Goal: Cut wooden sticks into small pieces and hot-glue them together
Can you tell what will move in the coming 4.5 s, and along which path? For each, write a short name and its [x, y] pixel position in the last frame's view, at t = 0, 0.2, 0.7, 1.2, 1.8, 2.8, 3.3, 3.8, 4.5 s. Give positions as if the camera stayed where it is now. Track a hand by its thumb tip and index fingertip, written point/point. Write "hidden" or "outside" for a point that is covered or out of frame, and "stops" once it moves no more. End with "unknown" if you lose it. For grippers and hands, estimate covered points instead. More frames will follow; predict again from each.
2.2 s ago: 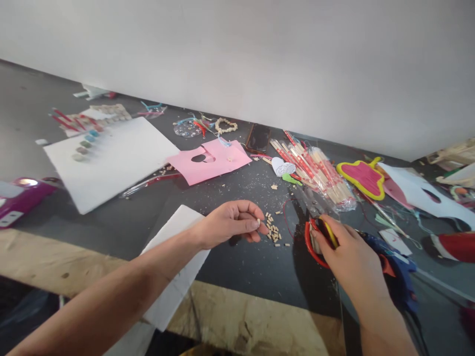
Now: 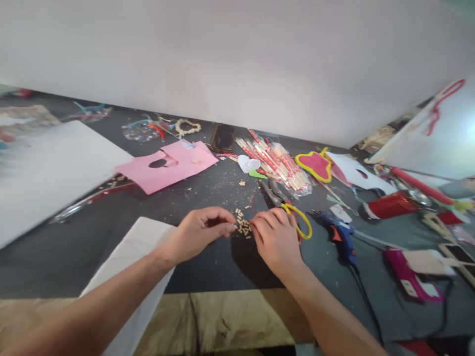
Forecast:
blue hot glue gun: [339, 230] [339, 230] [340, 230] [342, 231] [350, 235] [348, 238] [341, 231] [335, 226] [335, 226]
small wooden stick piece: [235, 226] [235, 229] [232, 226] [229, 225] [229, 225] [230, 227] [226, 216] [226, 221] [237, 229]
left hand: [236, 226]/[235, 227] [237, 225]/[233, 226] [234, 224]/[232, 223] [231, 223]/[230, 222] [233, 223]/[230, 223] [233, 225]/[229, 225] [227, 214]/[226, 214] [231, 218]/[228, 219] [240, 228]/[236, 228]
right hand: [253, 224]/[250, 225] [254, 226]/[252, 228] [344, 243]/[352, 247] [342, 246]/[343, 239] [349, 264]/[347, 246] [347, 261]/[343, 248] [348, 244]/[349, 236] [259, 229]/[260, 236] [239, 227]/[239, 236]

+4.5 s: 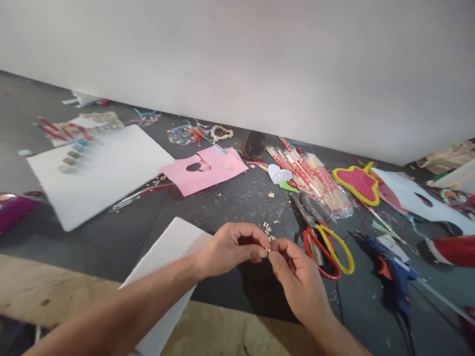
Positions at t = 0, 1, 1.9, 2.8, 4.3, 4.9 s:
scissors with red and yellow handles: [318, 238] [318, 238] [318, 238] [321, 237] [283, 261] [284, 261]
small wooden stick piece: [268, 251] hidden [265, 262] [261, 239] [245, 236] [248, 236]
left hand: [274, 253]/[268, 250] [257, 243]/[261, 247] [268, 268]/[269, 267] [264, 242]/[261, 240] [256, 244]/[256, 236] [257, 244]/[259, 238]
right hand: [270, 249]/[269, 258] [288, 248]/[284, 247] [271, 262]/[264, 264] [325, 240]/[326, 229] [267, 271]/[277, 242] [269, 266]/[279, 241]

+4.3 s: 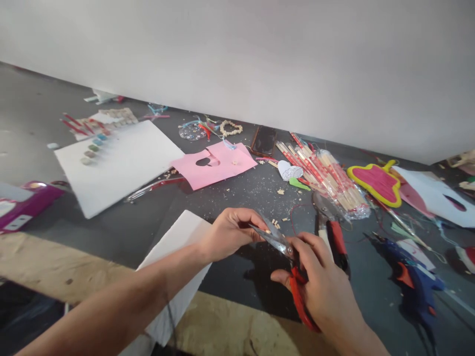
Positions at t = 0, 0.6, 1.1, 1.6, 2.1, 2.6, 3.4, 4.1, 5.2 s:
scissors with red and yellow handles: [292, 260] [295, 260] [299, 264] [294, 262] [293, 262] [345, 256] [337, 256] [330, 272] [367, 266]
small wooden stick piece: [254, 231] [257, 232] [267, 232] [261, 232] [266, 234] [271, 240] hidden hidden hidden
left hand: [265, 240]/[266, 232] [266, 241]/[268, 235] [270, 237]/[268, 233] [262, 239]/[266, 234] [275, 237]/[265, 239] [268, 236]/[272, 241] [250, 197]/[249, 193] [221, 126]/[218, 122] [281, 213]/[282, 215]
right hand: [276, 269]/[287, 240] [278, 264]/[289, 240] [274, 276]/[293, 235] [272, 271]/[289, 232] [278, 260]/[287, 233] [326, 247]/[328, 224] [314, 242]/[318, 223] [305, 252]/[307, 230] [334, 243]/[338, 222]

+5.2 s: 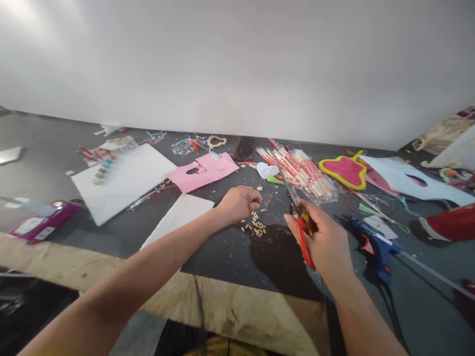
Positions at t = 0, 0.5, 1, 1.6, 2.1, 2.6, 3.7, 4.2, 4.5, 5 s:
scissors with red and yellow handles: [301, 222] [296, 222] [289, 224] [283, 229] [283, 228] [280, 231] [269, 236] [268, 238] [268, 239] [276, 231]
small white foam sheet: [177, 227] [177, 227] [180, 234] [154, 228] [159, 234] [168, 257] [165, 244] stops
left hand: [257, 203]/[259, 205] [261, 205]/[262, 208] [208, 195]/[212, 200] [234, 197]/[233, 197] [179, 208]/[182, 214] [173, 226]/[178, 232] [240, 211]/[237, 211] [236, 218]/[237, 215] [238, 216]/[236, 217] [236, 211]/[234, 214]
right hand: [290, 216]/[295, 201] [286, 218]/[290, 202] [279, 221]/[283, 206] [272, 230]/[276, 210] [274, 225]/[278, 208] [271, 227]/[275, 210] [263, 237]/[266, 218] [261, 238]/[262, 219] [263, 238]/[263, 221] [266, 230]/[270, 214]

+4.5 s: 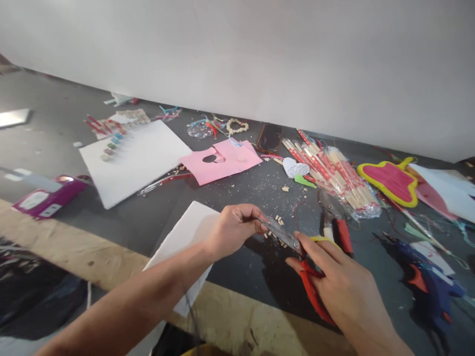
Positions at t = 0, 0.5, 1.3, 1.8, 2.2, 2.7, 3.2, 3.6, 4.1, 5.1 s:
scissors with red and yellow handles: [303, 260] [312, 251] [301, 254] [301, 252] [301, 255] [302, 255] [302, 252] [302, 253] [304, 252] [316, 245]
small wooden stick piece: [263, 222] [267, 224] [264, 211] [266, 219] [262, 221] [260, 222] [258, 224] [260, 223] [262, 222] [271, 223]
left hand: [267, 226]/[265, 227] [269, 223]/[265, 224] [264, 212]/[261, 211] [272, 221]/[267, 221] [269, 224]/[268, 222] [267, 227]/[268, 224] [265, 229]/[269, 225] [268, 226]/[268, 224] [269, 226]/[268, 224] [275, 224]/[269, 225]
right hand: [295, 257]/[296, 235] [301, 249]/[304, 228] [287, 255]/[296, 229] [289, 252]/[296, 228] [287, 256]/[294, 232] [288, 255]/[295, 231] [290, 255]/[299, 229] [288, 255]/[297, 230] [289, 254]/[300, 228] [299, 245]/[312, 222]

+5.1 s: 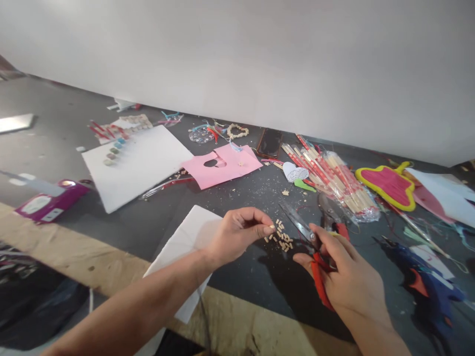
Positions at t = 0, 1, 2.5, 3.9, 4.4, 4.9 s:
scissors with red and yellow handles: [317, 249] [304, 260] [328, 257] [317, 262] stops
small wooden stick piece: [272, 227] [264, 226] [274, 238] hidden hidden [273, 228]
left hand: [276, 228]/[270, 229] [279, 230]/[270, 229] [273, 239]/[277, 233] [272, 235]/[274, 240] [274, 232]/[274, 235] [272, 225]/[270, 227]
right hand: [300, 249]/[313, 226] [291, 261]/[298, 236] [311, 247]/[316, 230] [303, 254]/[305, 234] stops

